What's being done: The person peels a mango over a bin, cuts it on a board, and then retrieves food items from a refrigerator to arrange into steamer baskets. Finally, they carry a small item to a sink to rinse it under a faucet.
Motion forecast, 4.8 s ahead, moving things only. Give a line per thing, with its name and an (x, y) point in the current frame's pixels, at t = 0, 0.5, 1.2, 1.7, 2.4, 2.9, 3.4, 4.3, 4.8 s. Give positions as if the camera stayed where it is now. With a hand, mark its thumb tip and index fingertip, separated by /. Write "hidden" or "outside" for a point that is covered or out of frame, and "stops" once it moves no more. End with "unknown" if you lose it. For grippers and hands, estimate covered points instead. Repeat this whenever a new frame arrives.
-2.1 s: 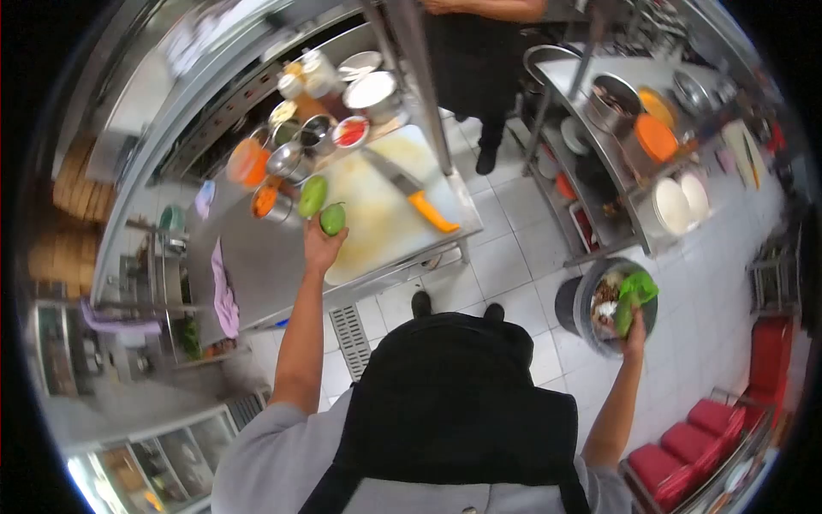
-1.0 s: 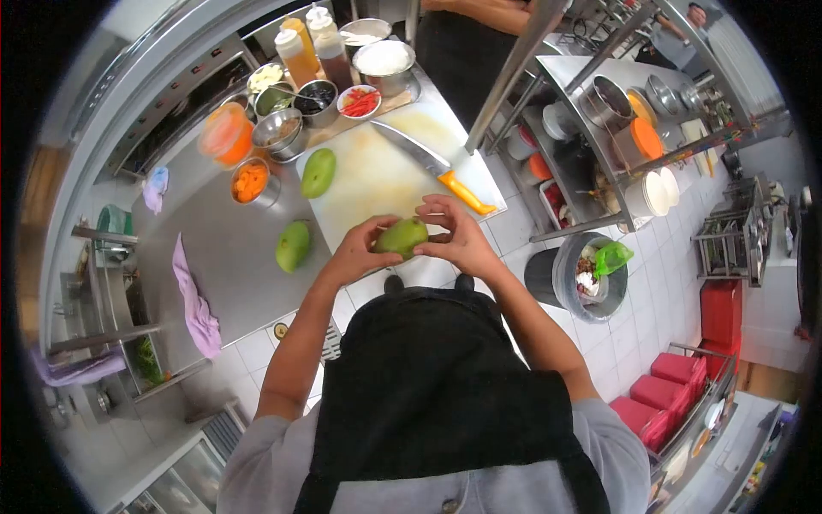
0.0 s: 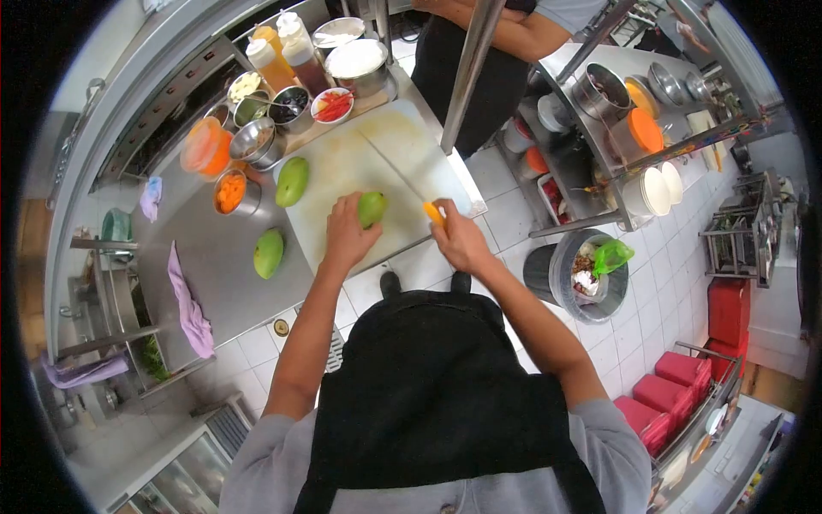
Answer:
green mango: (370, 208) (373, 209) (375, 209) (377, 218) (383, 217) (501, 270) (548, 253) (473, 320) (486, 312)
knife with orange handle: (411, 188) (386, 208) (390, 208) (385, 190) (409, 199) stops
peeler on a colorful chain: hidden hidden hidden hidden hidden hidden hidden (593, 180) (584, 199)
left hand: (376, 224)/(363, 194) (376, 226)/(364, 196) (379, 226)/(365, 194) (382, 234)/(370, 202) (392, 244)/(368, 198) (497, 233)/(517, 260) (546, 232)/(556, 242) (465, 301)/(488, 312) (479, 294)/(503, 301)
right hand: (433, 224)/(438, 200) (422, 250)/(423, 232) (421, 250)/(424, 232) (415, 224)/(416, 211) (427, 212)/(408, 208) (521, 264)/(528, 234) (596, 180)/(602, 174) (641, 142)/(640, 159) (616, 171)/(616, 180)

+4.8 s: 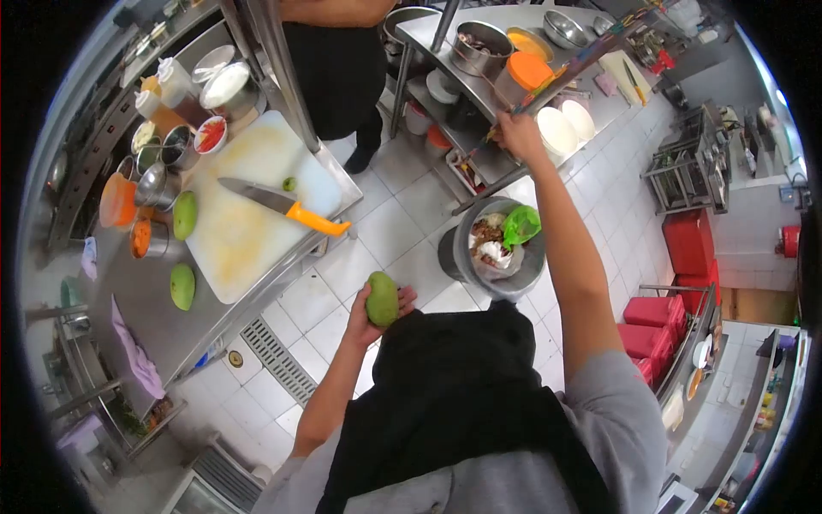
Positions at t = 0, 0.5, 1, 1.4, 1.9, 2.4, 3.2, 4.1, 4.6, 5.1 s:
green mango: (381, 299) (388, 254) (473, 269) (497, 259) (517, 275) (495, 271) (495, 257) (485, 246) (483, 243) (491, 253)
peeler on a colorful chain: (467, 158) (482, 230) (532, 295) (515, 283) (521, 281) (546, 264) (523, 257) (526, 222) (532, 223) (519, 244)
left hand: (367, 282)/(399, 284) (372, 237)/(404, 237) (458, 251)/(487, 251) (489, 240)/(512, 243) (512, 257)/(517, 252) (480, 248)/(497, 249) (486, 229)/(505, 240) (481, 221)/(493, 232) (477, 216)/(492, 225) (486, 225)/(502, 239)
right hand: (495, 118)/(502, 129) (511, 184)/(504, 191) (530, 262)/(521, 273) (557, 197)/(542, 202) (524, 241)/(512, 248) (566, 218)/(558, 222) (541, 197)/(536, 210) (546, 183)/(537, 188) (557, 187)/(547, 197) (543, 204)/(530, 217)

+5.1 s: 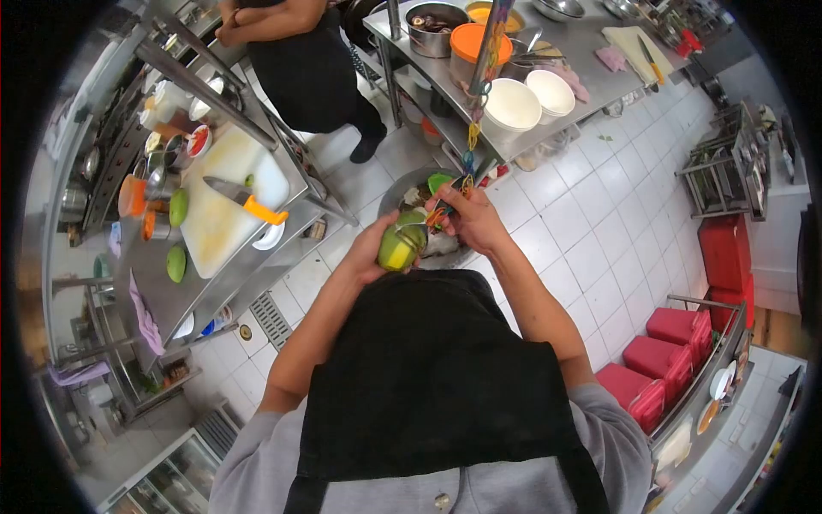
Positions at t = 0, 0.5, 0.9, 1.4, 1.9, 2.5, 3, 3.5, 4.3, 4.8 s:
green mango: (402, 242) (385, 244) (392, 227) (395, 231) (391, 227) (382, 226) (385, 218) (393, 213) (389, 220) (389, 223)
peeler on a colorful chain: (416, 231) (455, 177) (431, 205) (403, 228) (411, 208) (448, 183) (451, 189) (401, 218) (432, 193) (429, 186)
left hand: (394, 212)/(420, 227) (377, 216)/(401, 229) (380, 198)/(408, 208) (385, 203)/(413, 211) (379, 199)/(405, 209) (371, 199)/(398, 208) (374, 190)/(400, 200) (383, 186)/(404, 194) (379, 187)/(406, 200) (384, 194)/(408, 206)
right hand: (445, 185)/(435, 201) (485, 150)/(476, 161) (466, 167)/(455, 183) (437, 181)/(430, 196) (446, 166)/(439, 181) (484, 151)/(473, 162) (475, 162)/(471, 173) (436, 177)/(429, 188) (463, 157)/(455, 168) (458, 154)/(450, 167)

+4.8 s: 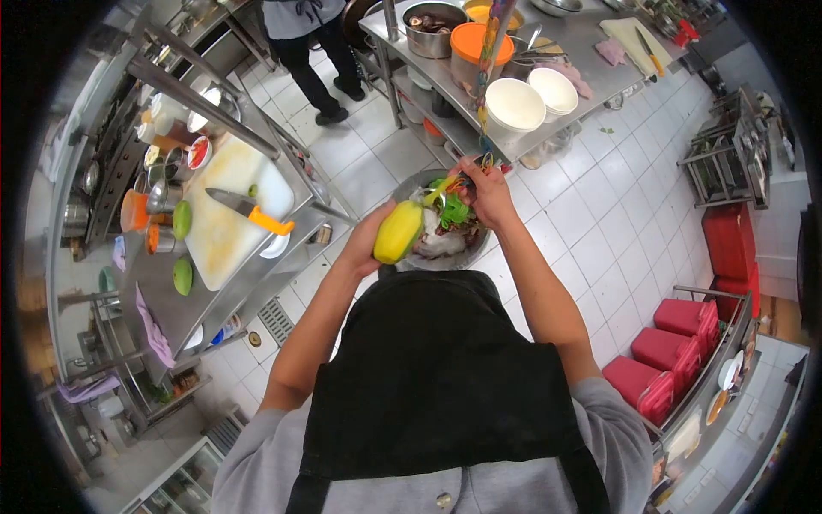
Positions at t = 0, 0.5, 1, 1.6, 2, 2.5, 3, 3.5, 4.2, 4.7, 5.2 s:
peeler on a colorful chain: (437, 193) (446, 190) (447, 189) (455, 187) (462, 191) (414, 229) (461, 185) (418, 230) (460, 190) (451, 187) (444, 194)
right hand: (465, 159)/(457, 172) (473, 158)/(469, 169) (470, 160)/(464, 170) (473, 159)/(467, 170) (484, 163)/(478, 173) (439, 184)/(433, 200) (480, 156)/(475, 164) (442, 184)/(436, 199) (480, 162)/(477, 173) stops

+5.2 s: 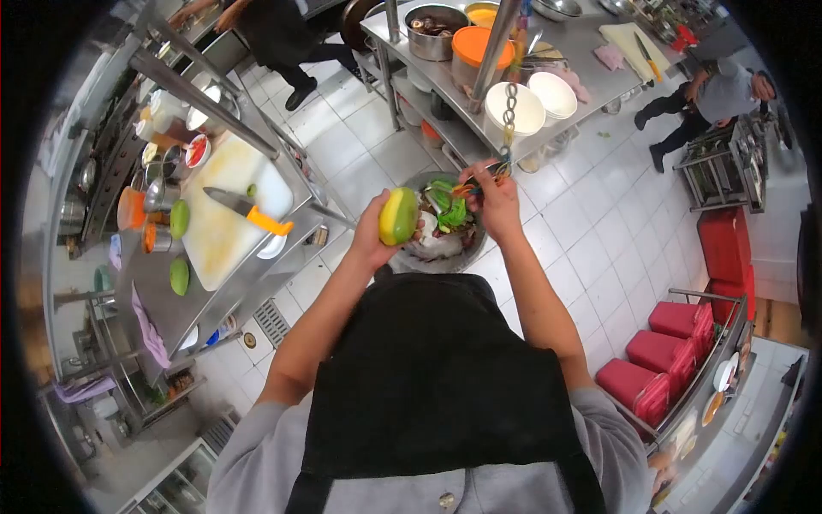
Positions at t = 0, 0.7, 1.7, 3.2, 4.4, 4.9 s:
peeler on a colorful chain: (446, 197) (432, 203) (449, 191) (464, 190) (451, 184) (418, 216)
left hand: (386, 191)/(413, 200) (399, 197)/(419, 204) (386, 192)/(413, 202) (380, 180)/(402, 188) (385, 189)/(408, 197) (396, 183)/(422, 189)
right hand: (480, 164)/(474, 173) (463, 167)/(455, 181) (475, 163)/(468, 172) (482, 170)/(477, 176) (475, 159)/(468, 169) (451, 172)/(445, 184)

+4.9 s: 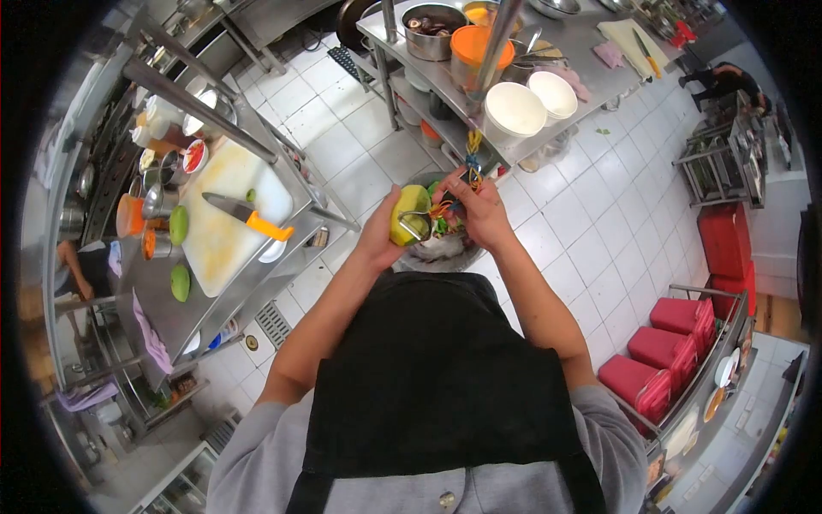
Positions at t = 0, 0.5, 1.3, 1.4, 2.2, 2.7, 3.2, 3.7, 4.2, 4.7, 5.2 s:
green mango: (410, 215) (405, 226) (404, 220) (403, 225) (404, 232) (399, 241) (400, 243) (396, 222) (403, 224) (401, 237) (410, 231)
peeler on a colorful chain: (420, 222) (458, 184) (414, 228) (439, 201) (442, 196) (459, 191) (455, 190) (435, 217) (416, 237) (455, 191) (430, 213)
left hand: (397, 188)/(423, 193) (393, 197)/(421, 204) (392, 192)/(410, 199) (390, 196)/(409, 204) (397, 203)/(422, 212) (394, 210)/(421, 220) (399, 213)/(419, 220) (383, 191)/(404, 202) (392, 194)/(414, 200) (388, 208)/(411, 221) (398, 200)/(424, 214)
right hand: (453, 177)/(447, 189) (490, 152)/(483, 162) (442, 191)/(439, 199) (463, 169)/(459, 178) (467, 163)/(466, 172) (485, 161)/(481, 169) (480, 159)/(476, 167) (462, 182)/(459, 191) (441, 203)/(438, 211) (482, 157)/(478, 169) (456, 176)/(455, 185)

